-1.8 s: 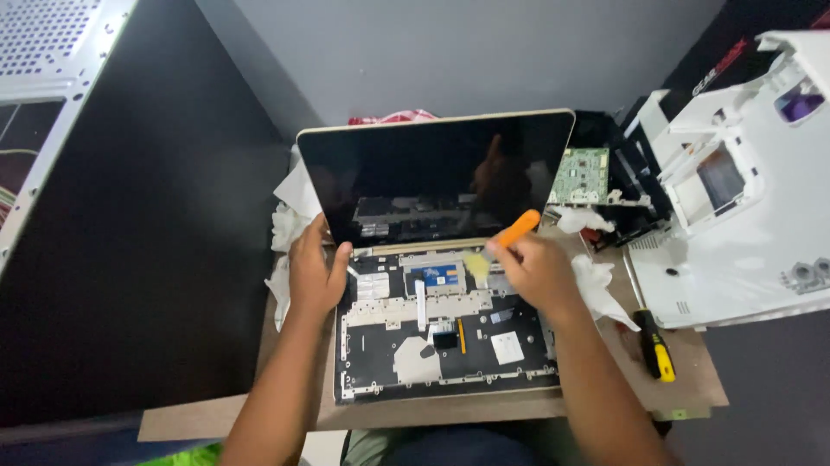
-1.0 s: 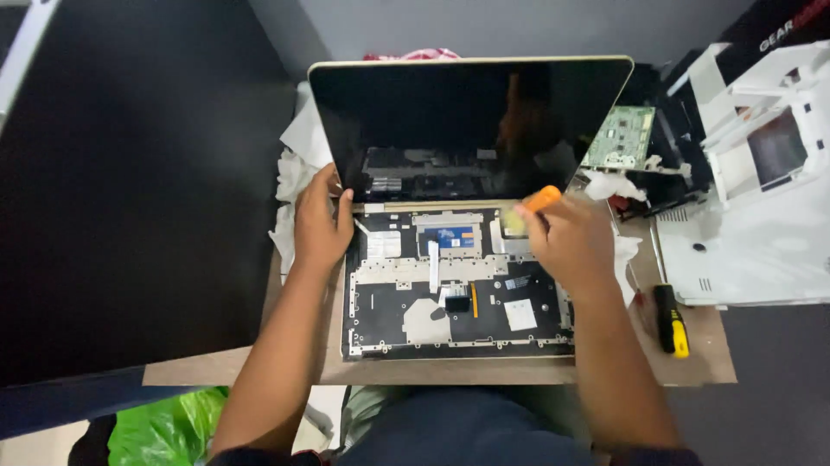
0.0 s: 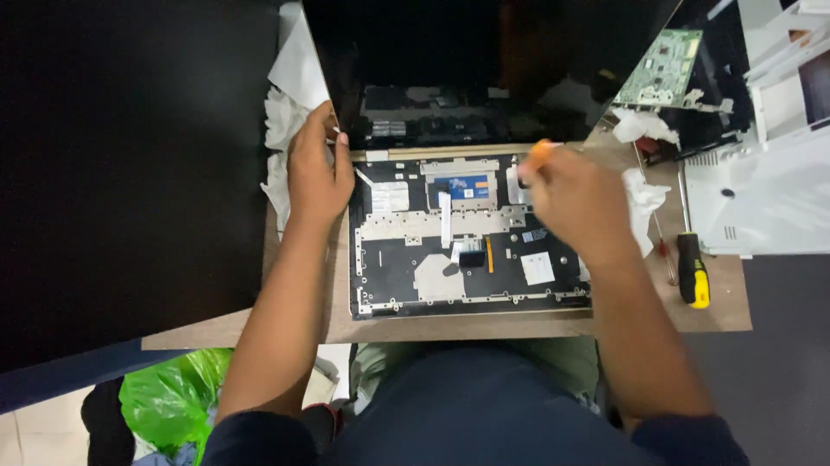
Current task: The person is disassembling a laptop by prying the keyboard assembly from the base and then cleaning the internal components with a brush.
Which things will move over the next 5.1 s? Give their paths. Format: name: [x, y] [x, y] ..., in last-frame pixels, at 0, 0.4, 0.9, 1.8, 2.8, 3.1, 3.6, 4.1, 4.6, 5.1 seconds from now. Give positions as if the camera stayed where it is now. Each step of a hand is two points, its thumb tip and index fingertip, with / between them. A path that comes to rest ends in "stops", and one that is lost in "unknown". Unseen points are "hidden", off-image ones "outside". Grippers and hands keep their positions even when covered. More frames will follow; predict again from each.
orange-handled brush: [534, 163] [518, 188] [507, 188] [374, 205] [368, 263] [363, 258] [382, 219] [360, 252] [487, 200] [577, 192]
right hand: [523, 171]/[533, 178] [502, 194]/[505, 195] [493, 194]/[490, 191] [366, 215]/[372, 207] [373, 268]/[375, 265] [386, 234]/[384, 243] [420, 208]/[412, 217] [393, 227]/[382, 238] [483, 199]/[470, 201] [540, 188]/[543, 178]

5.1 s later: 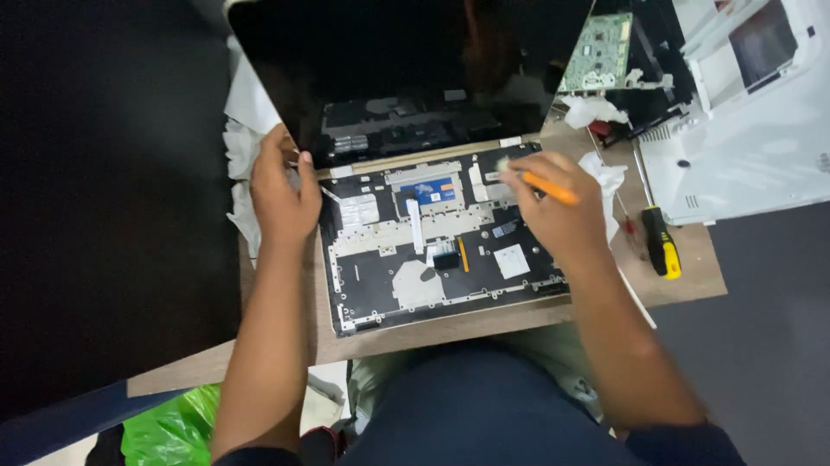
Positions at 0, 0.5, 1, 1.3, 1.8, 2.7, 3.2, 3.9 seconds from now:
orange-handled brush: [537, 183] [523, 185] [503, 177] [504, 179] [498, 190] [379, 206] [348, 228] [554, 183]
left hand: [302, 152]/[287, 125] [298, 153]/[287, 125] [297, 154]/[288, 129] [295, 153]/[288, 130] [291, 155]/[284, 128] [292, 165]/[283, 131] [288, 180]/[284, 131] [314, 168]/[284, 129]
right hand: [501, 183]/[503, 173] [484, 192]/[483, 180] [465, 190]/[465, 180] [469, 183]/[468, 175] [469, 187]/[462, 180] [365, 210]/[356, 205] [343, 218]/[333, 214] [531, 185]/[530, 173]

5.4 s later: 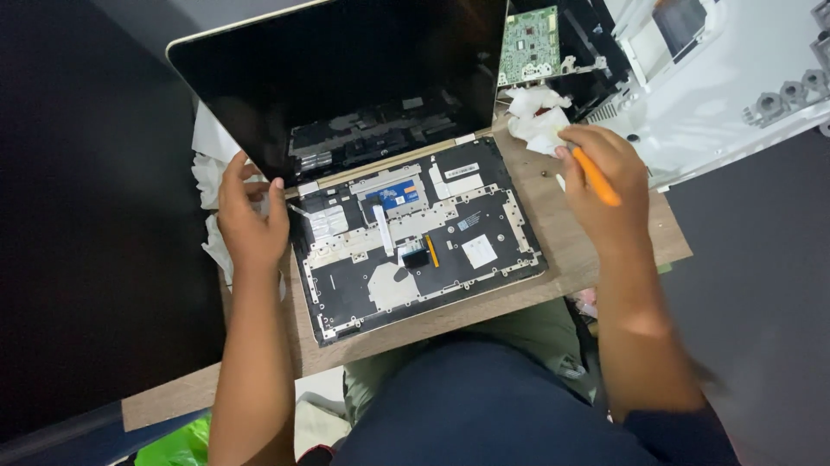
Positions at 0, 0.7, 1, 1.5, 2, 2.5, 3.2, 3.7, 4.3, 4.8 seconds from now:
orange-handled brush: [586, 166] [603, 163] [596, 163] [521, 157] [508, 171] [550, 246] [529, 238] [504, 219] [468, 208] [461, 192]
crumpled white tissue: [547, 136] [543, 168] stops
left hand: [274, 182]/[245, 154] [274, 184]/[244, 155] [274, 184]/[244, 155] [274, 183]/[245, 154] [281, 186]/[243, 154] [305, 191]/[243, 150] [304, 184]/[259, 158] [312, 188]/[260, 161] [308, 187]/[258, 162] [306, 184]/[260, 162]
right hand: [559, 152]/[561, 140] [551, 153]/[541, 148] [551, 149]/[544, 145] [492, 166]/[492, 155] [498, 188]/[497, 192] [523, 248]/[508, 235] [495, 241]/[487, 234] [474, 215]/[467, 207] [449, 200]/[439, 188] [437, 206]/[428, 196]

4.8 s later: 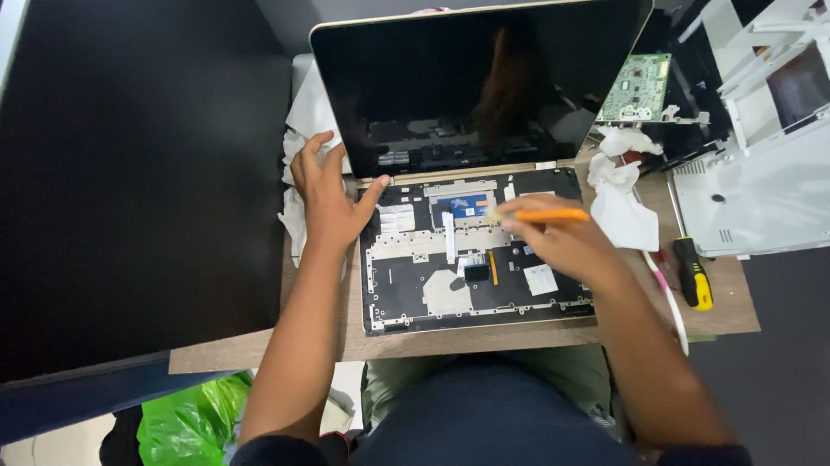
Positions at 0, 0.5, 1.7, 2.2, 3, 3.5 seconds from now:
orange-handled brush: [538, 215] [530, 200] [404, 198] [393, 211] [387, 217] [396, 241]
left hand: [387, 176]/[350, 146] [360, 172]/[351, 149] [342, 173]/[345, 160] [337, 177]/[345, 167] stops
right hand: [511, 223]/[503, 212] [507, 202]/[498, 191] [409, 190]/[395, 194] [410, 199]/[400, 199] [389, 223]/[389, 225] [397, 245]/[404, 245]

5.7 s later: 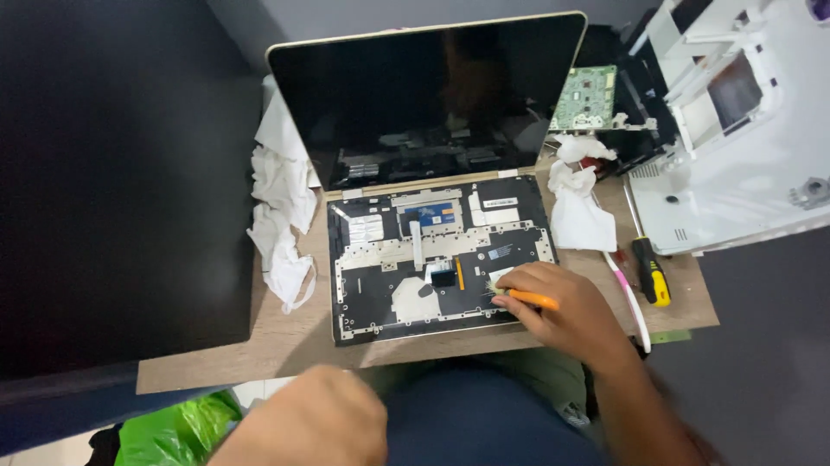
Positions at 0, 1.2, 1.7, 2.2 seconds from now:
orange-handled brush: [524, 296] [558, 293] [573, 289] [566, 246]
right hand: [498, 301]/[502, 292] [535, 297]/[530, 289] [541, 290]/[541, 279] [524, 256]/[518, 237]

